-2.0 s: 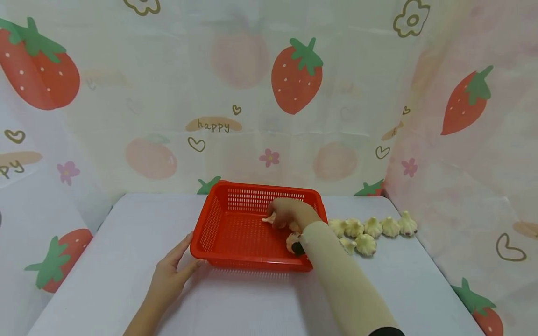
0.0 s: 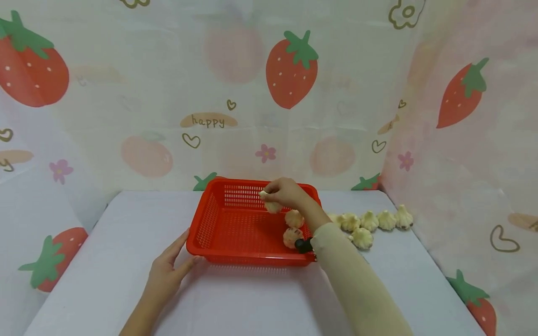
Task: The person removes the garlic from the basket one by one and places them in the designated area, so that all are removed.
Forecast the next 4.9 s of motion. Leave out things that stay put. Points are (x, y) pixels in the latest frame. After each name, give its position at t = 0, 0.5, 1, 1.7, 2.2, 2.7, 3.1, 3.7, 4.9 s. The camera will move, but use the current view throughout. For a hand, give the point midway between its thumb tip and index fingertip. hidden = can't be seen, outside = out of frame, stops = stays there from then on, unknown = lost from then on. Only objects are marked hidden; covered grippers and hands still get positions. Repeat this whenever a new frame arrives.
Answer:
white garlic bulb: (272, 203) (279, 196) (289, 199) (320, 208) (349, 211) (374, 221) (385, 224) (385, 234) (383, 239)
right hand: (259, 196) (266, 187) (280, 190) (316, 201) (342, 204) (368, 210) (378, 214) (379, 222) (375, 224)

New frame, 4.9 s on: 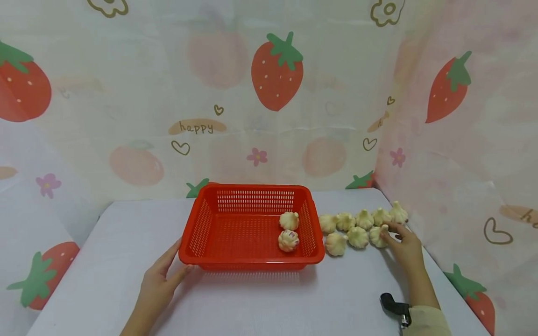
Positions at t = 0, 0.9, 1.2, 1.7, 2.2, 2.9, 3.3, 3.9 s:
right hand: (371, 222) (372, 222) (373, 222) (382, 213) (368, 196) (295, 212) (286, 221) (283, 226)

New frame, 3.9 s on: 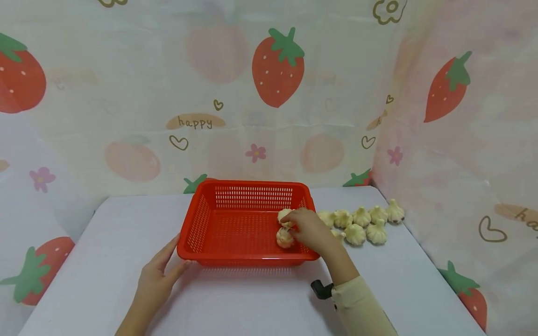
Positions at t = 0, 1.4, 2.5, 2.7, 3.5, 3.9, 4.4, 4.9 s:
purple-streaked garlic bulb: (285, 238) (279, 238) (272, 240) (269, 240) (262, 241) (259, 239) (267, 225) (286, 214)
right hand: (282, 223) (277, 228) (274, 234) (272, 235) (270, 238) (265, 228) (268, 214) (290, 203)

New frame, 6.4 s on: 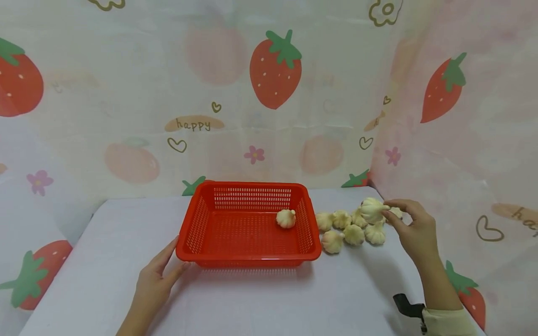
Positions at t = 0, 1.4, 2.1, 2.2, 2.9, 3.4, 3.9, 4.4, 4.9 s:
purple-streaked garlic bulb: (372, 210) (394, 230) stops
right hand: (373, 205) (389, 221) (387, 221) (387, 221) (384, 221) (386, 220) (390, 217) (402, 199) (363, 184)

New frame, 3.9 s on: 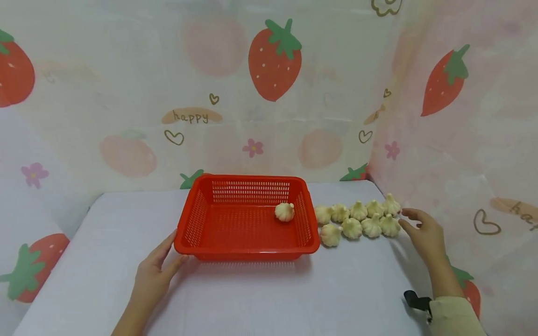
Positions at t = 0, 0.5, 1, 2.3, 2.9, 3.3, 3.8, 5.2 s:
right hand: (388, 211) (401, 194) (362, 178) (285, 200) (285, 204) (284, 205) (283, 204) (283, 195)

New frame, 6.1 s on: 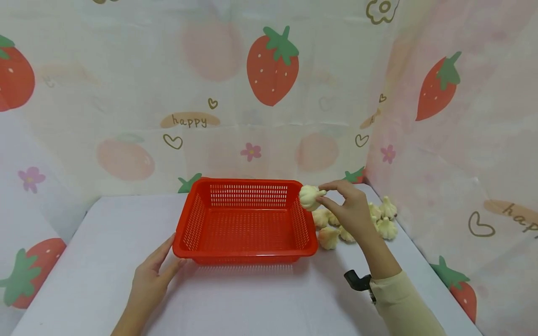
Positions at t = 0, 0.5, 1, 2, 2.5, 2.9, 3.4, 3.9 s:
white garlic bulb: (310, 198) (346, 198) (378, 204) (398, 213) (398, 219) (403, 225) (404, 230) (404, 233)
right hand: (311, 193) (345, 195) (377, 201) (394, 209) (394, 213) (399, 217) (401, 223) (400, 227)

